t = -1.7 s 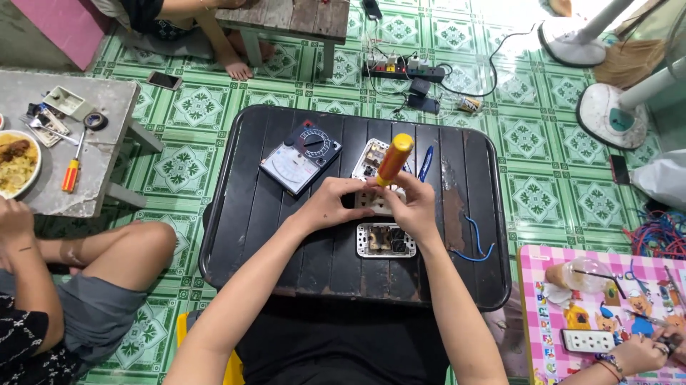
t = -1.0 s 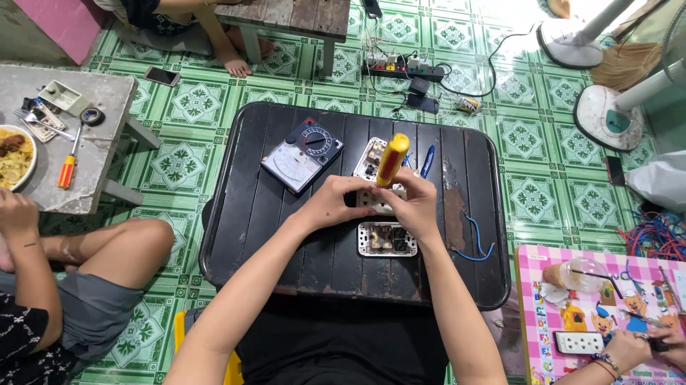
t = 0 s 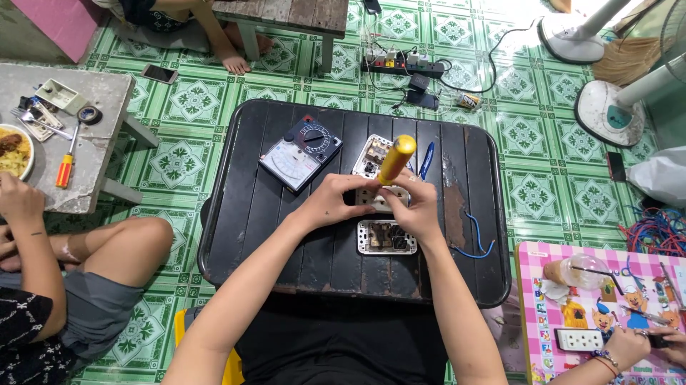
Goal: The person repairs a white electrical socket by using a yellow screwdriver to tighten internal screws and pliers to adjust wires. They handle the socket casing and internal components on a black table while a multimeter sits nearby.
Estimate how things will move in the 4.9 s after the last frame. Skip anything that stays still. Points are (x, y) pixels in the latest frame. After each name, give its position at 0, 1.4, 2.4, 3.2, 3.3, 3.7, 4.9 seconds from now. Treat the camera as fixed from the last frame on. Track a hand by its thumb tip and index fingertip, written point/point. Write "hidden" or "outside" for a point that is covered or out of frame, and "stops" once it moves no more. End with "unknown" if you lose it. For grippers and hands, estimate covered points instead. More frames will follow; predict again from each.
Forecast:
yellow and red screwdriver: (393, 165) (466, 149) (480, 143) (452, 145) (455, 144) (451, 144) (460, 148)
cream socket cover: (375, 199) (390, 200) (387, 200) (379, 204) (380, 205) (377, 206) (353, 166)
left hand: (375, 207)/(382, 188) (381, 192)/(387, 185) (396, 174)/(397, 171) (379, 220)/(373, 193) (379, 222)/(373, 193) (375, 224)/(371, 194) (359, 178)/(351, 147)
right hand: (375, 190)/(377, 183) (423, 170)/(430, 155) (442, 164)/(447, 152) (443, 172)/(426, 168) (444, 172)/(429, 168) (442, 172)/(427, 168) (448, 174)/(432, 170)

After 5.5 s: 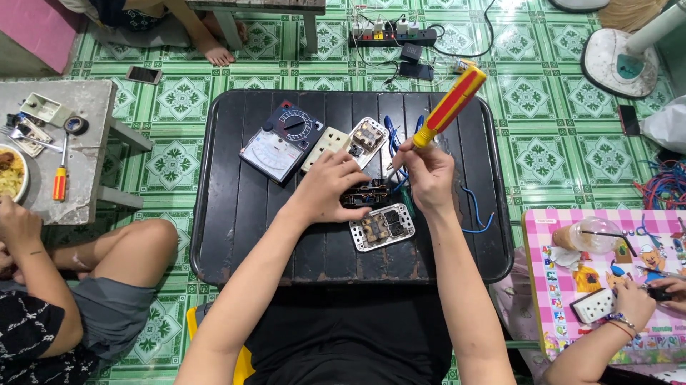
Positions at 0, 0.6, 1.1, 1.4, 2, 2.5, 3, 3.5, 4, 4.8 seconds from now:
yellow and red screwdriver: (437, 121) (462, 115) (445, 145) (431, 147) (429, 153) (412, 144) (391, 141) (384, 173) (426, 205) (428, 178)
black socket base with brass contacts and blue wires: (364, 194) (367, 175) (366, 178) (365, 179) (363, 181) (360, 181) (365, 177) (365, 181) (351, 171) (355, 168)
left hand: (371, 210)/(366, 183) (367, 189)/(368, 165) (370, 184)/(364, 170) (370, 185)/(363, 169) (366, 183)/(366, 173) (361, 180)/(367, 171) (364, 183)/(366, 170) (366, 185)/(366, 172) (357, 174)/(357, 166) (358, 164)/(354, 151)
right hand: (406, 150)/(398, 147) (419, 143)/(425, 122) (391, 155)/(435, 112) (386, 162)/(423, 121) (386, 165)/(431, 120) (376, 163)/(424, 111) (380, 154)/(436, 106) (402, 172)/(402, 145) (435, 227)/(434, 196) (416, 180)/(425, 158)

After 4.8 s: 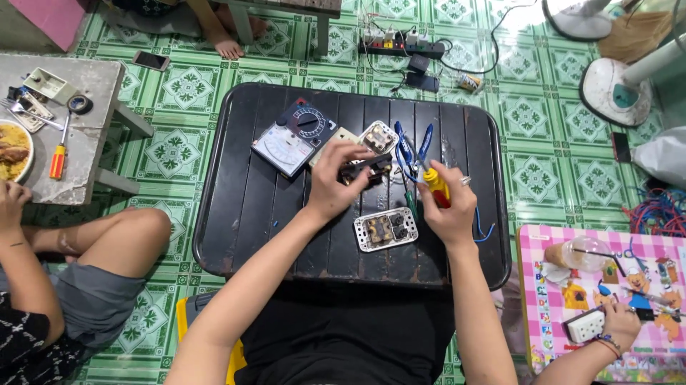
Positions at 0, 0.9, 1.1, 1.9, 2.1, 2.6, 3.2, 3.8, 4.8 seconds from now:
yellow and red screwdriver: (434, 184) (408, 186) (405, 183) (417, 185) (417, 185) (415, 188) (418, 195) (410, 177) (420, 173)
black socket base with brass contacts and blue wires: (366, 168) (366, 154) (369, 156) (371, 158) (371, 158) (371, 161) (372, 163) (369, 149) (372, 149)
left hand: (368, 165)/(366, 151) (359, 158)/(357, 126) (366, 165)/(356, 129) (377, 173)/(365, 136) (377, 171)/(363, 137) (378, 174)/(367, 139) (376, 176)/(363, 142) (381, 159)/(367, 122) (383, 159)/(370, 127)
right hand: (422, 185)/(433, 164) (409, 190)/(406, 173) (414, 187)/(406, 175) (411, 185)/(406, 176) (411, 184)/(406, 178) (411, 183)/(407, 179) (408, 184)/(406, 182) (404, 171)/(399, 172) (400, 171)/(402, 160)

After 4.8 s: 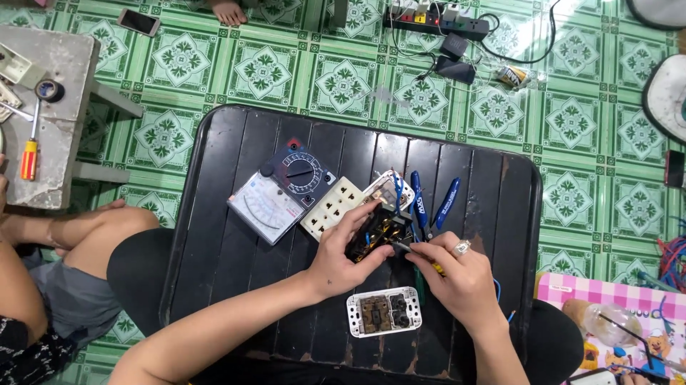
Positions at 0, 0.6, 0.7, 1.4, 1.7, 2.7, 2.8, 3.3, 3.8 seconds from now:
yellow and red screwdriver: (435, 265) (439, 272) (443, 273) (452, 280) (449, 270) (438, 269) (438, 269) (442, 267) (438, 273)
black socket base with brass contacts and blue wires: (377, 234) (380, 235) (378, 232) (380, 215) (384, 219) (382, 233) stops
left hand: (390, 249)/(378, 202) (391, 250)/(382, 201) (381, 242)/(378, 200) (376, 239)/(355, 177) (382, 250)/(357, 216) (386, 263)/(378, 230) (387, 265)/(378, 233) (386, 270)/(376, 237) (388, 269)/(379, 239)
right hand: (411, 255)/(416, 243) (412, 262)/(409, 247) (417, 261)/(416, 252) (426, 268)/(418, 258) (419, 260)/(417, 252) (415, 257)/(409, 247) (414, 258)/(408, 248) (412, 253)/(412, 242) (407, 252)/(414, 246)

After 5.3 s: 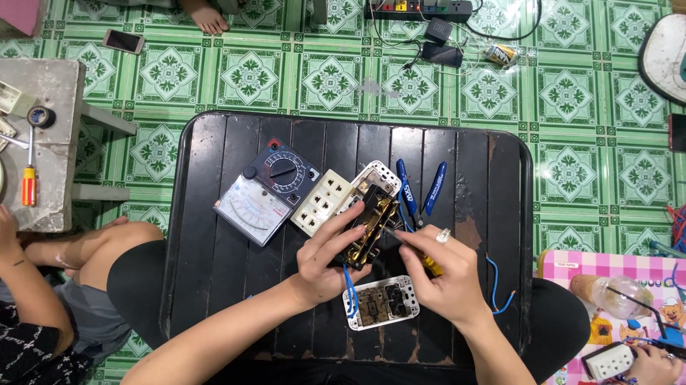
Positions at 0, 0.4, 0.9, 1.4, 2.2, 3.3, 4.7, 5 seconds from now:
yellow and red screwdriver: (428, 261) (429, 260) (430, 262) (431, 263) (427, 267) (428, 278) stops
black socket base with brass contacts and blue wires: (368, 227) (368, 230) (368, 226) (368, 227) (362, 220) (340, 210) (341, 197) (348, 200)
blue-handled cutting pliers: (420, 196) (420, 196) (420, 196) (420, 196) (420, 196) (420, 196) (403, 227) (403, 227)
left hand: (372, 263)/(363, 227) (373, 267)/(364, 231) (372, 263)/(363, 227) (373, 266)/(361, 227) (371, 251)/(358, 217) (334, 233)/(318, 180) (343, 221)/(325, 172) (350, 224)/(330, 177)
right hand: (402, 247)/(396, 236) (398, 248)/(401, 230) (404, 246)/(397, 234) (403, 247)/(396, 237) (403, 246)/(402, 234) (443, 198)/(429, 198) (396, 218)/(402, 199) (387, 223)/(397, 200)

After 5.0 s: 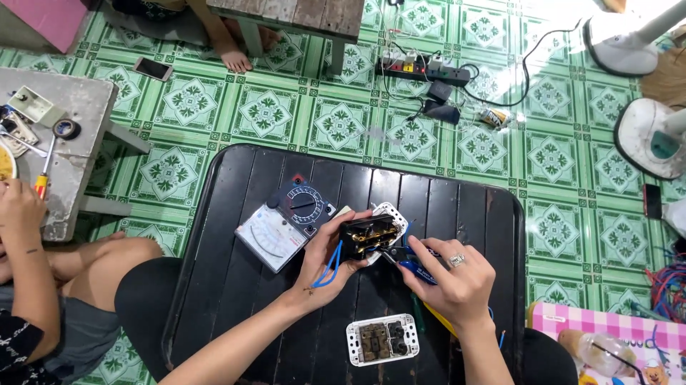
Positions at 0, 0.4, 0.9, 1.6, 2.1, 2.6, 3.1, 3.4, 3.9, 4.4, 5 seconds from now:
black socket base with brass contacts and blue wires: (369, 236) (373, 237) (369, 234) (370, 238) (368, 238) (367, 239) (367, 239) (364, 237) (350, 237) (357, 225) (357, 228)
blue-handled cutting pliers: (416, 265) (416, 265) (417, 266) (416, 266) (415, 269) (413, 271) (414, 270) (414, 269) (423, 271) (437, 265) (446, 252)
left hand: (368, 258)/(355, 214) (370, 260)/(359, 217) (367, 257)/(357, 210) (371, 261)/(360, 214) (372, 262)/(358, 220) (370, 260)/(357, 215) (373, 263)/(361, 218) (370, 255)/(351, 217) (360, 250)/(343, 213) (344, 234)/(335, 186) (352, 248)/(346, 198)
right hand: (399, 260)/(411, 240) (401, 259)/(410, 243) (402, 261)/(411, 243) (399, 263)/(406, 245) (399, 261)/(407, 245) (396, 264)/(406, 251) (403, 264)/(409, 251) (403, 265)/(408, 250) (409, 272)/(414, 253) (424, 272)/(432, 252) (435, 259)/(445, 239)

